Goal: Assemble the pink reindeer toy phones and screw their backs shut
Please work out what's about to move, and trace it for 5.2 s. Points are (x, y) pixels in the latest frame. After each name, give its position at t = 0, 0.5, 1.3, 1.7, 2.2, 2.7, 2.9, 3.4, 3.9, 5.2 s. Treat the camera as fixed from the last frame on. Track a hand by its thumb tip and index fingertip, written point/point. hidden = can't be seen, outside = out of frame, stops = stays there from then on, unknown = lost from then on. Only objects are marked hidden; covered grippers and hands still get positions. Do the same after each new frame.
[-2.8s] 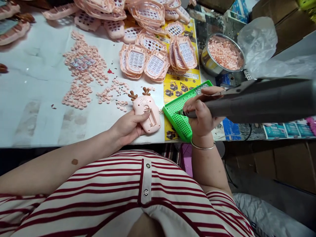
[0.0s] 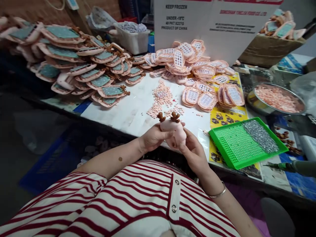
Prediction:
pink reindeer toy phone: (174, 130) (88, 156) hidden hidden hidden hidden hidden hidden hidden hidden
antlered phone back shell with circuit board: (111, 92) (111, 92) (132, 90) (175, 127) (174, 119) (169, 113) (172, 118) (179, 133) (185, 128) (189, 136)
pink keypad front shell: (206, 100) (206, 100) (206, 100) (206, 100) (207, 101) (197, 129) (193, 138) (191, 138) (196, 136) (190, 137)
left hand: (177, 130)/(182, 124) (102, 149)/(96, 145) (141, 101)/(134, 80) (177, 137)/(176, 116) (164, 103)/(181, 116) (162, 101)/(175, 108) (163, 106)/(176, 111) (172, 121)/(181, 126) (177, 115)/(184, 122) (188, 120)/(190, 124)
right hand: (179, 143)/(179, 128) (171, 137)/(170, 137) (172, 132)/(170, 134) (184, 125)/(183, 122) (203, 108)/(199, 109) (196, 146)/(195, 150) (193, 153)/(193, 148) (197, 133)/(189, 133) (201, 141)/(189, 128) (181, 147)/(179, 130)

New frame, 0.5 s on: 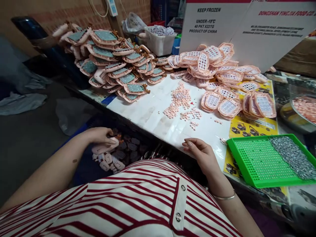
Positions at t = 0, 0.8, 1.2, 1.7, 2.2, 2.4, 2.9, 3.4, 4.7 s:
antlered phone back shell with circuit board: (135, 88) (153, 91) (193, 130) (192, 122) (188, 117) (191, 122) (197, 138) (205, 133) (208, 142)
pink keypad front shell: (229, 107) (229, 107) (229, 107) (229, 109) (215, 137) (209, 146) (208, 145) (213, 144) (208, 144)
left hand: (120, 141)/(114, 136) (160, 102)/(156, 82) (193, 141)/(193, 121) (183, 106)/(198, 121) (181, 104)/(193, 112) (182, 109)/(194, 116) (190, 125)/(197, 132) (196, 120)/(202, 128) (207, 127)/(207, 131)
right hand: (187, 141)/(185, 140) (188, 136)/(185, 138) (202, 130)/(199, 127) (223, 116)/(218, 117) (211, 155)/(209, 158) (207, 161)/(207, 156) (214, 141)/(205, 140) (219, 150)/(205, 135) (196, 152)/(195, 135)

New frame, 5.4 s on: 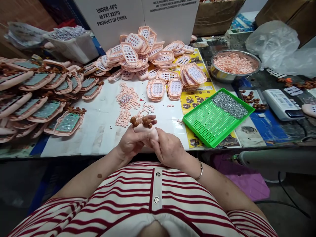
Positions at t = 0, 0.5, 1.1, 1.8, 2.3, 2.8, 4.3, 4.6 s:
grey electric screwdriver: (281, 160) (281, 160) (281, 160) (281, 160) (281, 160) (281, 160) outside (313, 111)
antlered phone back shell with circuit board: (145, 132) (154, 133) (162, 124) (157, 131) (157, 129) (152, 126) (162, 129) (169, 129)
pink keypad front shell: (148, 136) (156, 137) (162, 128) (157, 134) (157, 132) (153, 128) hidden hidden
left hand: (152, 132)/(152, 120) (153, 129)/(156, 122) (162, 125)/(161, 115) (159, 132)/(162, 130) (155, 131)/(159, 127) (145, 130)/(149, 122) (165, 126)/(168, 123) (171, 123)/(174, 121)
right hand: (151, 140)/(150, 132) (158, 140)/(156, 130) (159, 132)/(154, 123) (162, 128)/(163, 129) (159, 130)/(161, 126) (160, 125)/(165, 125) (293, 126)/(288, 115) (243, 123)/(259, 96)

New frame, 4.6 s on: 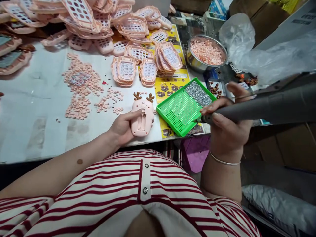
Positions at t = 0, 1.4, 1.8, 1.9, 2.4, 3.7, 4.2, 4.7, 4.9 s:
left hand: (143, 111)/(148, 108) (148, 114)/(151, 111) (150, 115)/(152, 112) (150, 114)/(152, 110) (150, 114)/(153, 110) (153, 119)/(153, 113) (151, 118)/(152, 114) unknown

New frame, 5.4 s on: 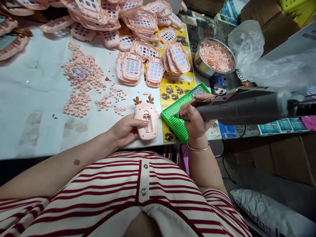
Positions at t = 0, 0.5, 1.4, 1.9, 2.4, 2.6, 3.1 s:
grey electric screwdriver: (244, 107) (245, 109) (249, 121) (252, 130) (238, 107) (236, 108) (245, 140)
left hand: (150, 123)/(152, 114) (146, 115)/(148, 107) (151, 114)/(150, 107) (151, 114)/(150, 106) (150, 115)/(150, 107) (149, 114)/(150, 106) (149, 111)/(149, 105)

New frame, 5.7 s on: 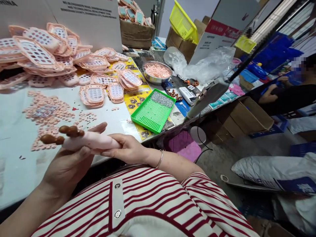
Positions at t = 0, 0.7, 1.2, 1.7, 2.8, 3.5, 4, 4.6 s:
antlered phone back shell with circuit board: (91, 141) (83, 147) (46, 194) outside hidden hidden hidden hidden
antlered phone back shell with circuit board: outside outside outside outside outside (46, 140) (50, 131) (37, 135)
pink keypad front shell: (94, 94) (94, 94) (94, 94) (94, 94) (94, 94) (94, 94) (94, 87) (79, 119)
right hand: (97, 156)/(100, 145) (99, 155)/(92, 139) (94, 151)/(92, 151) (87, 140)/(93, 141) (79, 136)/(88, 139) (51, 132)/(59, 128) (100, 92)/(102, 97) (97, 132)/(89, 133)

